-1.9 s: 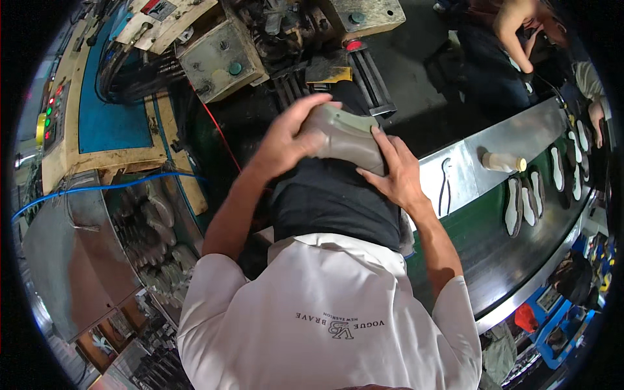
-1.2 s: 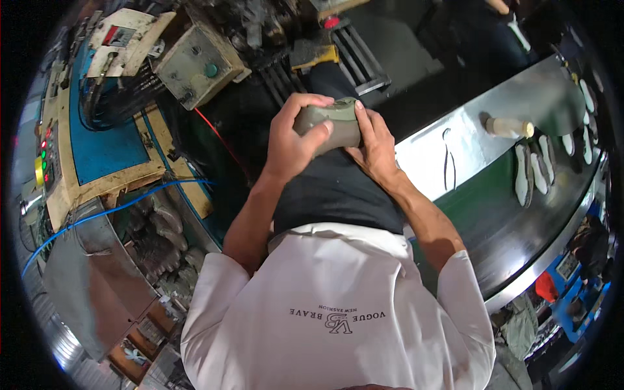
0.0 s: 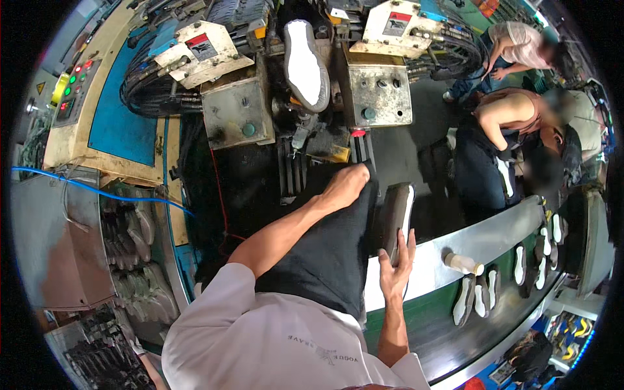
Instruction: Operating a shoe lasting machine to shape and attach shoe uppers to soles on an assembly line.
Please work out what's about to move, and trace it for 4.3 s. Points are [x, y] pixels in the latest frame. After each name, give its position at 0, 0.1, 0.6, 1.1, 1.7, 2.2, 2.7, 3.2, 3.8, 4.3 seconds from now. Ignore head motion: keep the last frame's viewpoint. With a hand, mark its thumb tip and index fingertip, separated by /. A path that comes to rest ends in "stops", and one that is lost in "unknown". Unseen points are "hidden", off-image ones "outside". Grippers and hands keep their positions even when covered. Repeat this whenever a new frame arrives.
grey-brown lasted shoe with white insole: [305, 64] [305, 64] [312, 68] [217, 187] [256, 204] [278, 184] [276, 183] [259, 243] [177, 338] hidden
grey-brown lasted shoe with white insole: [398, 222] [400, 209] [362, 107] [297, 51] [292, 28] [288, 7] [290, 16] [291, 26] stops
left hand: [361, 179]/[360, 172] [352, 182]/[355, 172] [307, 52]/[311, 56] [193, 194]/[237, 171] [237, 194]/[264, 194] [263, 171]/[280, 174] [262, 172]/[276, 167] [235, 258]/[248, 234] [191, 334]/[174, 338] [167, 316]/[164, 311]
right hand: [383, 253]/[400, 231] [387, 247]/[404, 222] [358, 163]/[364, 126] [298, 91]/[294, 60] [291, 57]/[292, 34] [286, 27]/[282, 4] [281, 81]/[287, 64] [254, 189]/[254, 189] [253, 235]/[253, 222] [261, 248]/[255, 241]

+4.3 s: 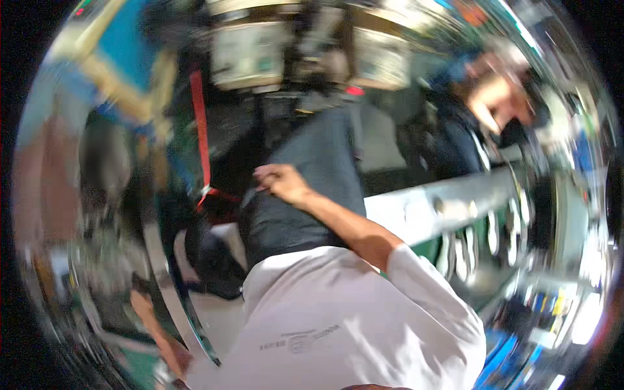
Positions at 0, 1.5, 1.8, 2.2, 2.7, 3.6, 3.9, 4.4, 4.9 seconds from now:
grey-brown lasted shoe with white insole: outside outside outside outside outside outside outside [247, 92] [275, 90]
grey-brown lasted shoe with white insole: [445, 255] [404, 224] [384, 152] [335, 149] [356, 138] [400, 79] outside outside outside
left hand: [141, 284]/[137, 279] [424, 191]/[433, 175] [388, 156]/[401, 124] [345, 150]/[352, 127] [352, 105]/[348, 92] outside/[333, 7] [309, 14]/[308, 10] [213, 120]/[240, 116] [243, 107]/[272, 115]
right hand: [264, 179]/[257, 173] [397, 235]/[410, 229] [366, 181]/[399, 156] [334, 180]/[360, 146] [359, 154]/[368, 132] [393, 114]/[396, 86] [351, 32]/[351, 4] [323, 23]/outside outside

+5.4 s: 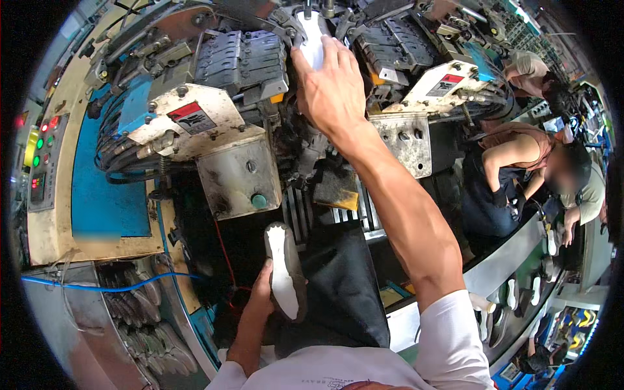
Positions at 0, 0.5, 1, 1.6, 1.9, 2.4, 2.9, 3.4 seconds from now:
grey-brown lasted shoe with white insole: [285, 271] [252, 318] [193, 389] hidden hidden hidden hidden hidden
grey-brown lasted shoe with white insole: [311, 44] [337, 66] [337, 66] [337, 66] [337, 66] hidden hidden hidden
grey-brown lasted shoe with white insole: [474, 332] [474, 332] [474, 332] [474, 332] [474, 332] [459, 330] [428, 348] [394, 328]
left hand: [267, 260]/[290, 259] [242, 305]/[251, 294] [206, 383]/[191, 387] [185, 380]/[180, 375] [250, 305]/[251, 296] [309, 297]/[315, 291] [419, 324]/[425, 319] [397, 300]/[400, 291]
right hand: [305, 70]/[301, 47] [330, 177]/[324, 153] [331, 251]/[327, 244] [340, 288]/[340, 272] [405, 317]/[411, 307] [459, 343]/[473, 329] [428, 348]/[433, 346] [388, 334]/[403, 306]

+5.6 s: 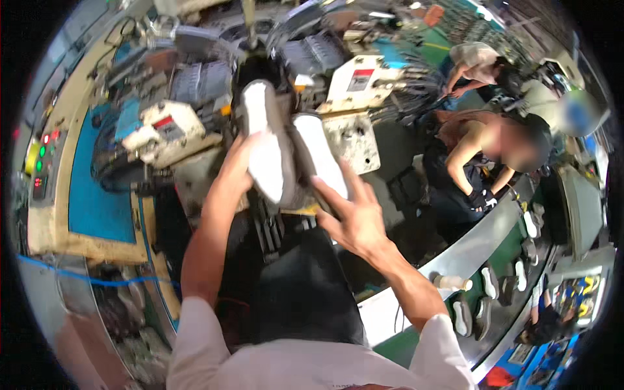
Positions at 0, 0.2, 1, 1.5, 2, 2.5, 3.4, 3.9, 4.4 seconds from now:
grey-brown lasted shoe with white insole: [265, 142] [236, 204] [237, 277] [245, 254] [226, 299] [192, 388] hidden hidden hidden
grey-brown lasted shoe with white insole: [320, 161] [282, 112] [268, 90] [259, 63] [262, 69] hidden hidden hidden hidden
grey-brown lasted shoe with white insole: [461, 316] [461, 316] [461, 316] [461, 316] [461, 316] [461, 316] [461, 316] [461, 316] [448, 320]
left hand: [268, 132]/[270, 125] [232, 218]/[236, 190] [213, 274]/[241, 269] [230, 251]/[246, 250] [214, 291]/[229, 284] [190, 378]/[180, 380] [211, 302]/[211, 295] [349, 299]/[358, 296] [339, 294]/[348, 292]
right hand: [327, 214]/[322, 179] [283, 167]/[280, 133] [267, 133]/[264, 109] [257, 89]/[256, 67] [276, 157]/[263, 136] [308, 244]/[304, 238] [326, 250]/[328, 249] [418, 344]/[427, 339] [442, 330]/[458, 319]

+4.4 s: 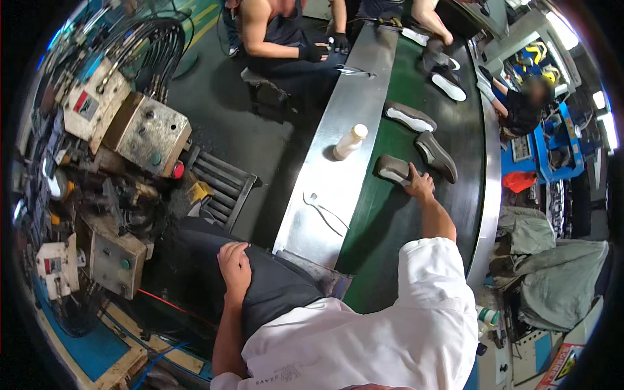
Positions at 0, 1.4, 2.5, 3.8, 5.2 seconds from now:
grey-brown lasted shoe with white insole: hidden hidden [93, 196] [159, 298] outside
grey-brown lasted shoe with white insole: [400, 173] [191, 296] [127, 206] [55, 188] hidden
left hand: [244, 253]/[247, 245] [196, 303]/[174, 288] [79, 192]/[87, 188] [157, 303]/[173, 286] outside
right hand: [408, 186]/[413, 162] [230, 282]/[198, 267] [171, 228]/[139, 216] [68, 191]/[58, 186] [199, 241]/[193, 241]

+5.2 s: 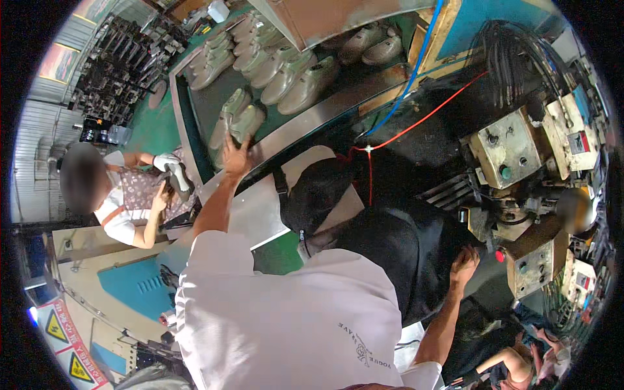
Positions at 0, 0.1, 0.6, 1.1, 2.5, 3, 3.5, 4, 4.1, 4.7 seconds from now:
grey-brown lasted shoe with white insole: [246, 125] [249, 123] [301, 80] hidden hidden hidden hidden hidden hidden hidden
grey-brown lasted shoe with white insole: outside outside outside outside [369, 361] [446, 302] [450, 296] [457, 286] [458, 284] [457, 296]
left hand: [249, 153]/[246, 132] [245, 155]/[247, 134] [296, 117]/[295, 115] [417, 311]/[423, 316] [431, 346]/[424, 347] [489, 301]/[493, 298] [482, 286]/[487, 290] [469, 298]/[486, 290] [471, 295]/[486, 289] [501, 250]/[500, 244]
right hand: [463, 253]/[466, 247] [464, 256]/[468, 250] [466, 276]/[470, 270] [380, 349]/[382, 349] [358, 363]/[363, 374] [437, 311]/[451, 308] [425, 307]/[455, 301] [421, 291]/[458, 300] [422, 290]/[458, 299] [429, 313]/[456, 304]

